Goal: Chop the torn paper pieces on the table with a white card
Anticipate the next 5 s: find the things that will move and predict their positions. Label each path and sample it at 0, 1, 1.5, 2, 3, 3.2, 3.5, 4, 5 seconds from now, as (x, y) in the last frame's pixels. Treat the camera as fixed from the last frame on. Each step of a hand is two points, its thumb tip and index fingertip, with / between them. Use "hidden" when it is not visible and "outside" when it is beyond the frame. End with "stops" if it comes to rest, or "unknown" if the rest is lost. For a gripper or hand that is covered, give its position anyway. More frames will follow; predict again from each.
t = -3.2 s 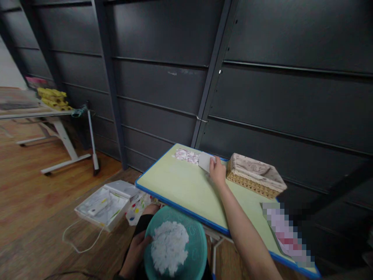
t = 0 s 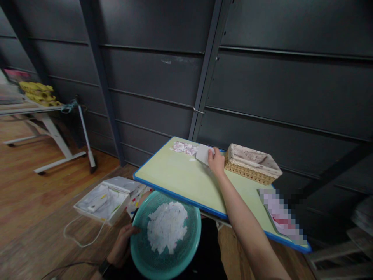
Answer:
white card: (203, 154) (200, 157) (200, 157) (195, 159) (203, 154) (202, 156) (200, 157) (197, 158) (196, 158)
left hand: (145, 228)/(144, 231) (145, 230)/(144, 230) (146, 230)/(142, 230) (145, 230)/(143, 231) (145, 230)/(143, 231) (146, 230)/(143, 231) (146, 228)/(142, 232) (145, 229)/(143, 232) (143, 219)/(147, 219)
right hand: (210, 151)/(211, 150) (208, 151)/(207, 150) (209, 150)/(208, 150) (204, 152)/(202, 152) (211, 150)/(211, 149) (210, 151)/(210, 150) (210, 150)/(210, 150) (205, 150)/(204, 151) (205, 151)/(205, 153)

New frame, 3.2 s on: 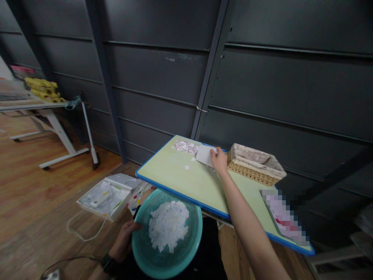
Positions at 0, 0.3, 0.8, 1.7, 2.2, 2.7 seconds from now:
white card: (204, 155) (203, 156) (199, 157) (199, 157) (193, 160) (196, 163)
left hand: (147, 227)/(144, 228) (147, 225)/(143, 229) (147, 226)/(144, 229) (144, 216)/(148, 216) (146, 225)/(148, 222) unknown
right hand: (213, 150)/(212, 149) (212, 149)/(212, 149) (208, 150)/(207, 150) (208, 150)/(208, 152) (200, 153)/(199, 153) (202, 156)/(203, 157)

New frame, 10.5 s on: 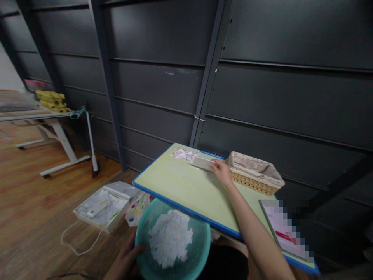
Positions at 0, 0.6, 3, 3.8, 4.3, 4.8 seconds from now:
white card: (202, 163) (202, 163) (202, 164) (191, 162) (190, 163) (201, 168)
right hand: (210, 164)/(209, 163) (209, 164)/(207, 164) (209, 163)/(207, 164) (198, 162)/(196, 162) (198, 163)/(195, 163) (207, 165)/(205, 165)

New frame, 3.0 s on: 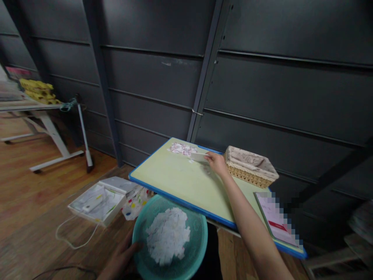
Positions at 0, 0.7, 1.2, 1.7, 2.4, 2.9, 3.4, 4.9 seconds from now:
white card: (199, 158) (188, 156) (187, 157) (198, 162) (198, 161) (194, 161) (202, 166) (174, 168)
left hand: (142, 237)/(142, 220) (142, 242)/(141, 227) (143, 241)/(141, 226) (144, 242)/(142, 224) (143, 241)/(141, 225) (144, 240)/(140, 226) (146, 236)/(141, 221) (143, 233)/(136, 215)
right hand: (206, 157)/(204, 158) (195, 156)/(193, 156) (194, 157)/(192, 157) (203, 159)/(202, 159) (202, 159)/(201, 159) (202, 159)/(200, 159) (207, 161)/(207, 163) (177, 169)/(180, 170)

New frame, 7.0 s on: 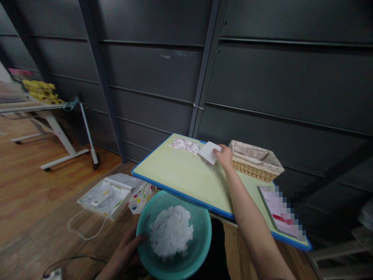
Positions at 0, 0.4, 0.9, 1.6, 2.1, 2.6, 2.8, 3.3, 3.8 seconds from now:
white card: (209, 152) (209, 154) (209, 155) (207, 157) (200, 157) (192, 167) stops
teal plastic bowl of paper scraps: (174, 233) (174, 234) (174, 233) (175, 233) (171, 226) (170, 222) stops
right hand: (215, 150)/(216, 146) (215, 151)/(216, 148) (216, 152)/(217, 148) (212, 154)/(211, 151) (206, 154)/(205, 151) (197, 162)/(195, 159) (195, 164)/(193, 161) stops

